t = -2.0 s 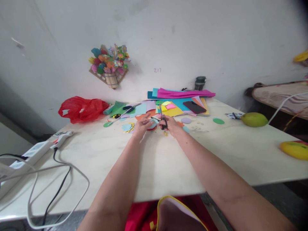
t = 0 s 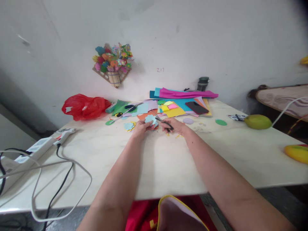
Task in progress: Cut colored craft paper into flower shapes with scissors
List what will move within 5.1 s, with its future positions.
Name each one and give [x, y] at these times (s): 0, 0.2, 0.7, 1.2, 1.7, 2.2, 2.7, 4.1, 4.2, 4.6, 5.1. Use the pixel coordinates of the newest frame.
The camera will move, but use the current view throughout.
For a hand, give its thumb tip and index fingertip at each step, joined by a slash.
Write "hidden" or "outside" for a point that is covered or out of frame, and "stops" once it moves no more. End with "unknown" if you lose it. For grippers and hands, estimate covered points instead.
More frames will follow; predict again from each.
right hand: [158, 126]/[162, 127] [159, 127]/[163, 129] [159, 127]/[164, 130] [159, 128]/[162, 130] [160, 130]/[161, 130] [160, 130]/[160, 129] [159, 128]/[160, 128] [159, 124]/[160, 118] [158, 123]/[160, 118] [156, 125]/[160, 123] [158, 124]/[161, 127]

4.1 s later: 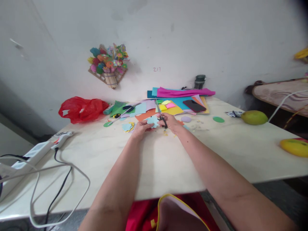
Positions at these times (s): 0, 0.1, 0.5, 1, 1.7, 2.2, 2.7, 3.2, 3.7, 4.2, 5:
light blue paper flower stack: [153, 121] [152, 121] [148, 119] [147, 119] stops
left hand: [154, 124]/[154, 124] [154, 124]/[154, 123] [152, 121]/[151, 120] [150, 120]/[149, 120] [150, 121]/[148, 120] [150, 121]/[149, 120] [149, 121]/[148, 119] [150, 121]/[148, 119] [149, 121]/[147, 118] [148, 121]/[147, 119] [149, 123]/[149, 121]
right hand: [157, 123]/[158, 117] [156, 123]/[158, 117] [154, 125]/[158, 122] [156, 123]/[159, 126] stops

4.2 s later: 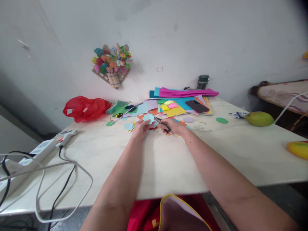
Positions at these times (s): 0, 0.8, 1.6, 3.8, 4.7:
light blue paper flower stack: [149, 119] [150, 121] [150, 121] [154, 124] [152, 124]
left hand: [150, 120]/[150, 119] [151, 123]/[151, 121] [151, 123]/[151, 121] [154, 123]/[151, 125] [154, 122]/[150, 124]

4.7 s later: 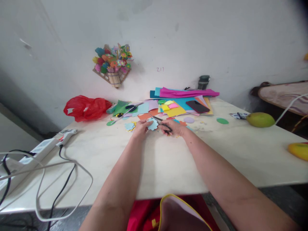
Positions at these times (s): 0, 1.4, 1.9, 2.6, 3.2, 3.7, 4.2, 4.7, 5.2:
right hand: [157, 129]/[161, 129] [155, 128]/[159, 129] [154, 127]/[157, 128] [155, 127]/[157, 128] [156, 126]/[159, 126] [159, 122]/[161, 118] [158, 121]/[161, 117] [155, 124]/[159, 120] [157, 126]/[162, 128]

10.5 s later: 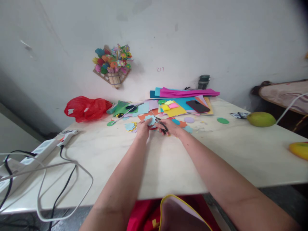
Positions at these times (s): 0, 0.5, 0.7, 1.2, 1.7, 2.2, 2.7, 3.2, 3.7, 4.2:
black-handled scissors: [160, 123] [160, 123] [160, 123] [160, 122] [164, 119] [164, 118] [164, 118] [167, 117] [167, 116] [164, 117]
left hand: [153, 118]/[152, 119] [153, 118]/[151, 119] [153, 118]/[151, 119] [153, 118]/[151, 119] [158, 121]/[157, 122] stops
right hand: [153, 125]/[158, 127] [153, 126]/[158, 127] [153, 126]/[158, 126] [152, 125]/[158, 125] [157, 122]/[162, 120] [161, 122]/[162, 117] [160, 122]/[161, 117] [161, 120]/[164, 117] [161, 119]/[164, 115] [159, 122]/[161, 116]

